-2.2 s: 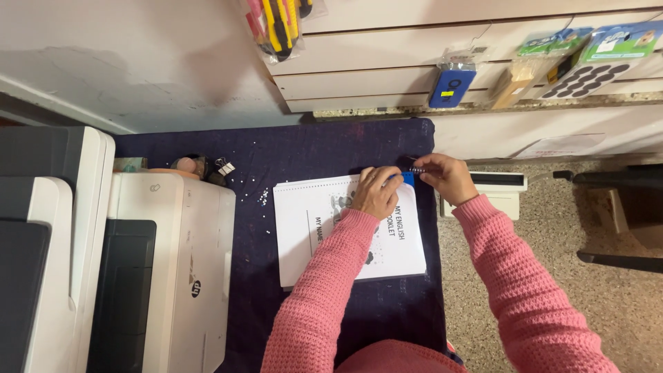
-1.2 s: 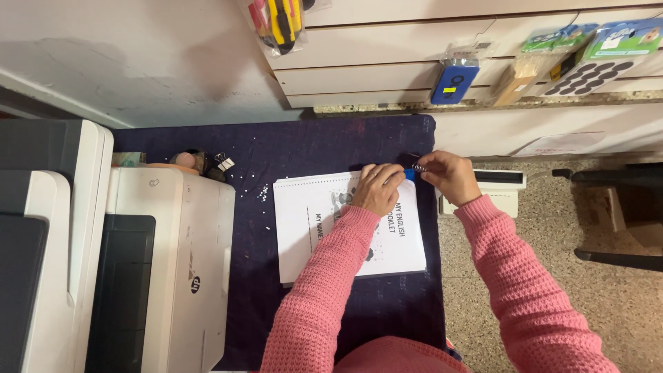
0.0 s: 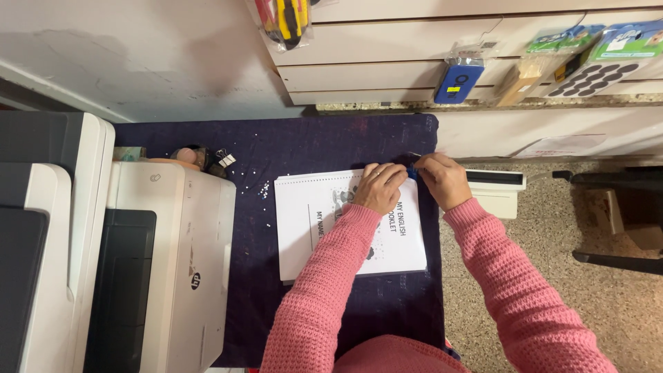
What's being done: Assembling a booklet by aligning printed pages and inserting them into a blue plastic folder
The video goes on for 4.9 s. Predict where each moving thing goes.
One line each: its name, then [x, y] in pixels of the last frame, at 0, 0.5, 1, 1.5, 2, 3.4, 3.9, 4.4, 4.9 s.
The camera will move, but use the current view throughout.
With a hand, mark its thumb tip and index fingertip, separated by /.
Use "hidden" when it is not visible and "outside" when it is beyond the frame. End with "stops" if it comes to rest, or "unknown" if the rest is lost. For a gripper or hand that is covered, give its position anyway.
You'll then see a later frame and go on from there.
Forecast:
left hand: [394, 183]/[409, 174] [393, 182]/[408, 173] [393, 182]/[408, 173] [393, 182]/[408, 173] [393, 182]/[407, 173] [402, 174]/[401, 183] [399, 176]/[404, 171] [403, 188]/[404, 174] [407, 187]/[402, 164]
right hand: [420, 168]/[416, 166] [420, 172]/[415, 166] [425, 173]/[418, 163] [427, 171]/[424, 159] [421, 177]/[423, 165] [411, 184]/[414, 171] [418, 179]/[418, 166] [421, 171]/[419, 161] [421, 167]/[418, 159]

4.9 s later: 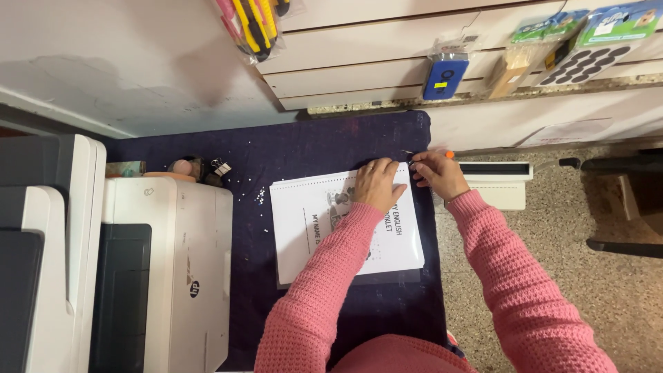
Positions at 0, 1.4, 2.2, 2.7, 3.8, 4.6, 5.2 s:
stack of printed booklet pages: [347, 223] [345, 226] [341, 236] [341, 235] [343, 218] [340, 220] [338, 226]
left hand: [403, 187]/[397, 165] [399, 199]/[398, 172] [400, 185]/[400, 174] [399, 188]/[401, 177] [384, 157]/[388, 148] [377, 156]/[389, 148] [385, 163]/[392, 155]
right hand: [416, 166]/[413, 158] [412, 197]/[411, 182] [413, 198]/[410, 181] [417, 197]/[421, 178] [420, 256]/[415, 212] [414, 251]/[413, 214] [397, 184]/[409, 163]

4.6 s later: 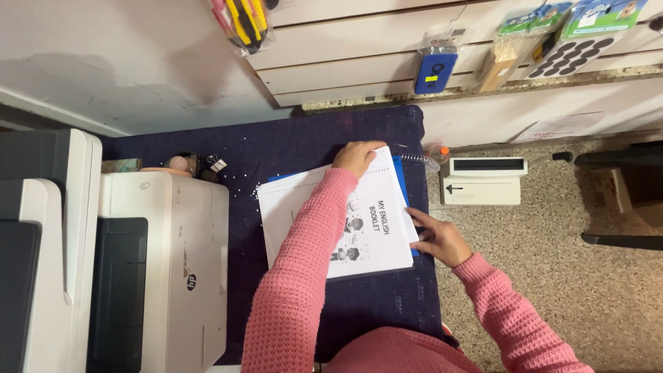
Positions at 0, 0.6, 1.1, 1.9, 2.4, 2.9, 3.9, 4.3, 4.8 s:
stack of printed booklet pages: [337, 218] [334, 223] [335, 229] [337, 231] [334, 236] [334, 240] [332, 220] [329, 213] [328, 203]
left hand: [373, 152]/[384, 145] [381, 160]/[388, 152] [384, 163]/[399, 150] [346, 186]/[346, 176] [371, 295]/[388, 245] [371, 310]/[377, 275] [274, 226]/[256, 214] [273, 227]/[255, 213] [257, 213]/[248, 207]
right hand: [410, 246]/[409, 210] [392, 180]/[404, 159] [392, 178]/[392, 166] [397, 178]/[394, 176] [393, 192]/[393, 187] [398, 188]/[396, 192] [402, 213]/[413, 192] [385, 202]/[401, 178] [378, 194]/[392, 178]

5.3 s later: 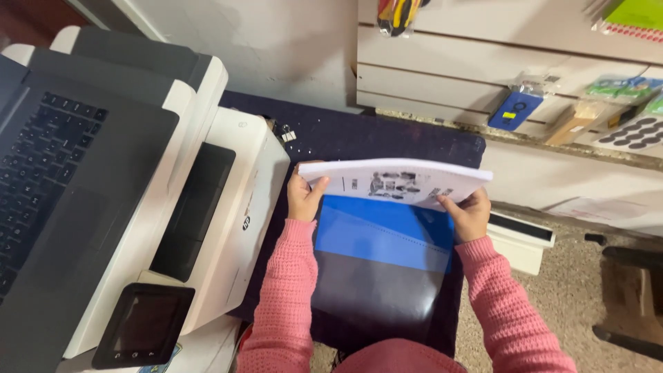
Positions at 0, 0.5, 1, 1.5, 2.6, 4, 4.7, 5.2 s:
stack of printed booklet pages: [392, 183] [392, 185] [387, 189] [405, 206] [404, 177] [398, 188] [400, 264] [392, 229]
left hand: [329, 178]/[320, 164] [330, 179]/[316, 166] [322, 182]/[309, 168] [311, 202]/[334, 196] [333, 165]/[332, 157] [329, 179]/[333, 166] [337, 234]/[342, 215] [332, 226]/[330, 205]
right hand: [441, 198]/[458, 188] [430, 202]/[438, 195] [425, 209]/[431, 202] [461, 216]/[456, 207] [449, 187]/[459, 179] [439, 204]/[446, 196] [446, 274]/[437, 274] [477, 246]/[477, 226]

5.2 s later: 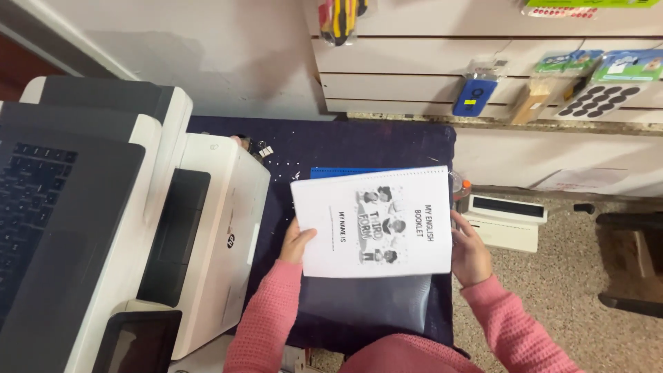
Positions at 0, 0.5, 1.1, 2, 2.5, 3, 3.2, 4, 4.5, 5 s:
stack of printed booklet pages: [375, 224] [376, 195] [377, 198] [380, 192] [374, 179] [374, 175] [372, 173] [373, 204] [372, 201] [373, 218]
left hand: [317, 230]/[313, 210] [313, 210]/[310, 195] [320, 210]/[309, 190] [319, 192]/[307, 184] [317, 194]/[307, 180] [315, 196]/[304, 179] [316, 193]/[301, 175] [309, 211]/[298, 184] [311, 208]/[300, 184] [322, 198]/[314, 175]
right hand: [456, 229]/[454, 210] [424, 202]/[426, 201] [421, 209]/[437, 173] [425, 204]/[444, 179] [423, 186]/[425, 177] [419, 196]/[422, 188] [419, 193]/[421, 191] [420, 214]/[425, 204] [416, 215]/[430, 207] [408, 228]/[416, 216]

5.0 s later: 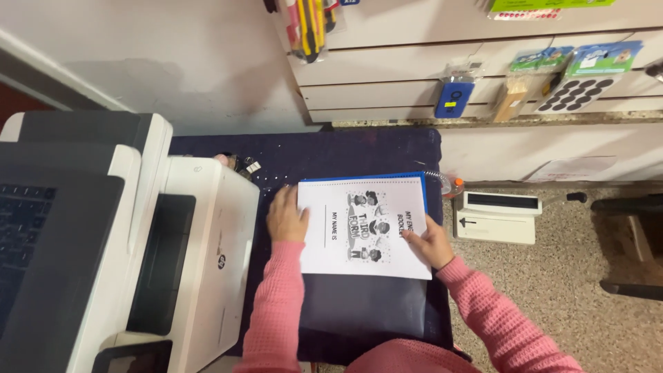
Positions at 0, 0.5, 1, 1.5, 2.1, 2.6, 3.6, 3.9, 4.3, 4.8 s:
left hand: [311, 210]/[301, 188] [400, 184]/[403, 179] [407, 183]/[407, 178] [413, 187]/[413, 182] [415, 187]/[413, 192] [414, 185]/[412, 192] [412, 181]/[409, 186] [412, 184]/[411, 179] [413, 178]/[412, 177] [415, 176]/[410, 171]
right hand: [398, 234]/[405, 221] [421, 217]/[421, 206] [426, 180]/[421, 169] [425, 184]/[423, 176] [426, 195]/[424, 185] [423, 193]/[422, 186] [428, 195]/[425, 186] [430, 185]/[426, 175] [423, 181]/[423, 171] [425, 174]/[421, 176]

